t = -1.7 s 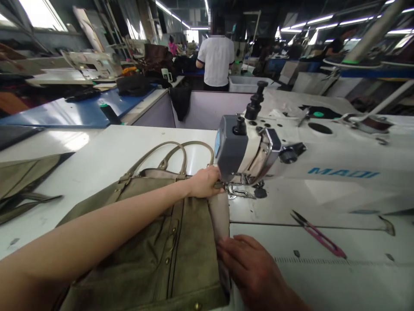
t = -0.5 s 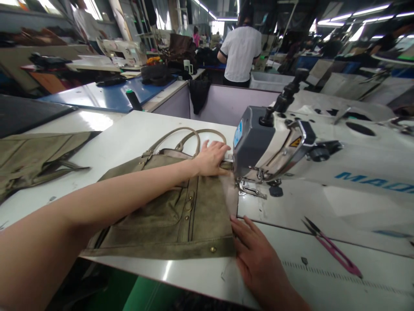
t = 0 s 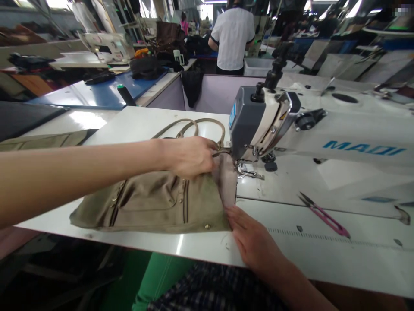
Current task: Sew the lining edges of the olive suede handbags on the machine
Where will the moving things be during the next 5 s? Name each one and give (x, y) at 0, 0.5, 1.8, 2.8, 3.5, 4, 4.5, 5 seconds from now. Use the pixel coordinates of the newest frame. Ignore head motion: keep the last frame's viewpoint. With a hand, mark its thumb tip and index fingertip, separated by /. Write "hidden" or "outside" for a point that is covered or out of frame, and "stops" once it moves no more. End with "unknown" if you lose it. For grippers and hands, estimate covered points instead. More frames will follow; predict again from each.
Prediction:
olive suede handbag: (158, 190) (141, 207) (151, 200) (165, 187) (171, 179) (160, 211) (154, 200) (167, 199)
left hand: (202, 177)/(200, 183) outside (213, 206)/(222, 204) (216, 186)/(224, 192) unknown
right hand: (237, 227)/(217, 215) (223, 261)/(207, 248) (225, 267)/(211, 256) (238, 225)/(226, 229) (235, 197)/(221, 192) (240, 203)/(229, 199) (241, 210)/(226, 193) (249, 227)/(233, 211)

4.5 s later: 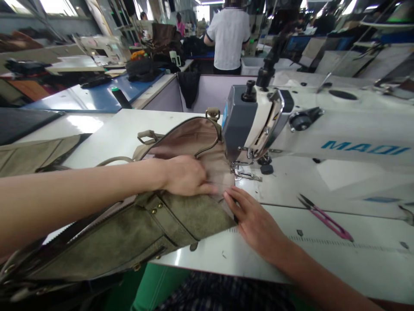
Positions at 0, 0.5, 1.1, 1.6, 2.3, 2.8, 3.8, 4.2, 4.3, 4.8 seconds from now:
olive suede handbag: (146, 207) (157, 206) (150, 212) (149, 210) (150, 206) (151, 206) (158, 207) (158, 202) (167, 187) (168, 198)
left hand: (217, 195)/(200, 196) (217, 262)/(201, 263) (171, 300)/(198, 289) outside/(196, 310) (209, 209)/(225, 197) (197, 207)/(225, 197) (220, 204)/(230, 194) unknown
right hand: (239, 215)/(222, 197) (247, 234)/(229, 216) (228, 239)/(213, 235) (224, 243)/(208, 235) (223, 243)/(208, 241) (224, 246)/(209, 242) (234, 231)/(222, 230) (233, 210)/(226, 210) (234, 209)/(224, 209) (230, 251)/(220, 247)

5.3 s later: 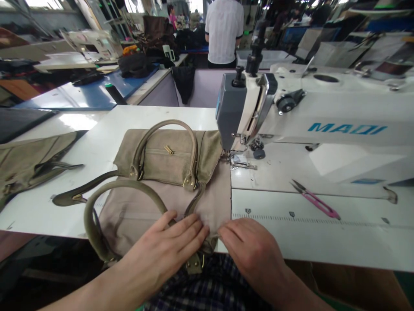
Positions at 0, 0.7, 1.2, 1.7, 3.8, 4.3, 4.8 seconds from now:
olive suede handbag: (165, 188) (165, 174) (172, 158) (174, 146) (125, 196) (102, 205) (24, 226)
left hand: (193, 252)/(208, 232) (202, 222)/(216, 211) (207, 190)/(220, 185) (213, 168)/(220, 164) (121, 208)/(137, 199) unknown
right hand: (228, 234)/(220, 239) (238, 224)/(221, 219) (233, 196)/(221, 191) (232, 188)/(225, 171) (201, 176)/(186, 159) (187, 187)/(161, 164) (105, 214)/(90, 217)

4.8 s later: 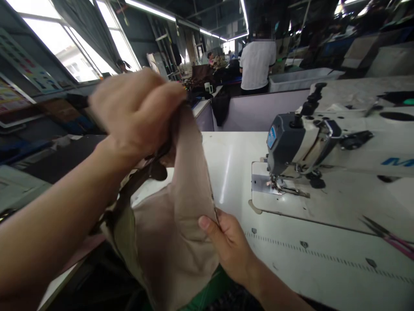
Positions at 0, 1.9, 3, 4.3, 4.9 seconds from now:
olive suede handbag: (171, 216) (207, 205) (212, 208) (212, 200) (210, 185)
left hand: (156, 99)/(155, 103) (263, 175)/(265, 167) (263, 213)/(280, 212) (273, 207)/(284, 205) (281, 214)/(282, 201)
right hand: (202, 217)/(188, 218) (295, 246)/(267, 221) (299, 257)/(275, 241) (291, 238)/(279, 241) (290, 233)/(276, 228)

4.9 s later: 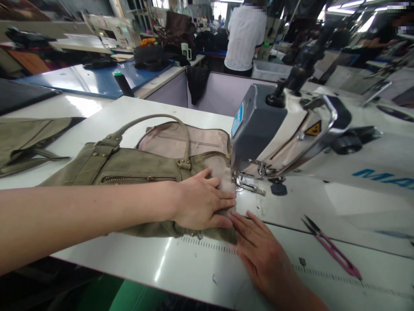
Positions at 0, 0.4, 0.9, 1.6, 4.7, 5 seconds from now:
olive suede handbag: (149, 179) (143, 175) (157, 155) (104, 147) hidden hidden
olive suede handbag: (29, 141) (29, 141) (29, 141) (29, 141) outside hidden
left hand: (232, 221)/(238, 200) (224, 226)/(231, 203) unknown
right hand: (237, 241)/(224, 234) (239, 238)/(225, 233) (236, 209)/(224, 201) (231, 223)/(222, 202) unknown

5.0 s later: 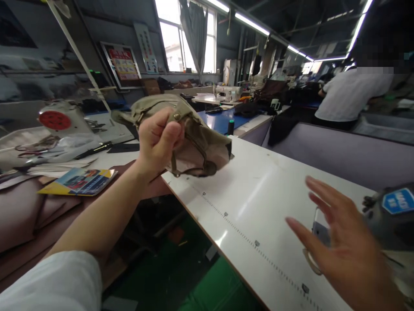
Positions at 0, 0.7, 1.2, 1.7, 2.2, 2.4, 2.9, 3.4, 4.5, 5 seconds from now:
olive suede handbag: (181, 134) (235, 206) (233, 209) (216, 202) (228, 221) (226, 217) (233, 220) (240, 220) (235, 219) (262, 208)
left hand: (183, 128)/(181, 144) (188, 232)/(192, 213) (163, 190)/(170, 189) (266, 115)/(281, 105) (289, 238)/(270, 225) (277, 220)/(286, 221) (301, 239)/(295, 231) (298, 238)/(299, 232) (302, 239)/(290, 226) (330, 226)/(326, 220)

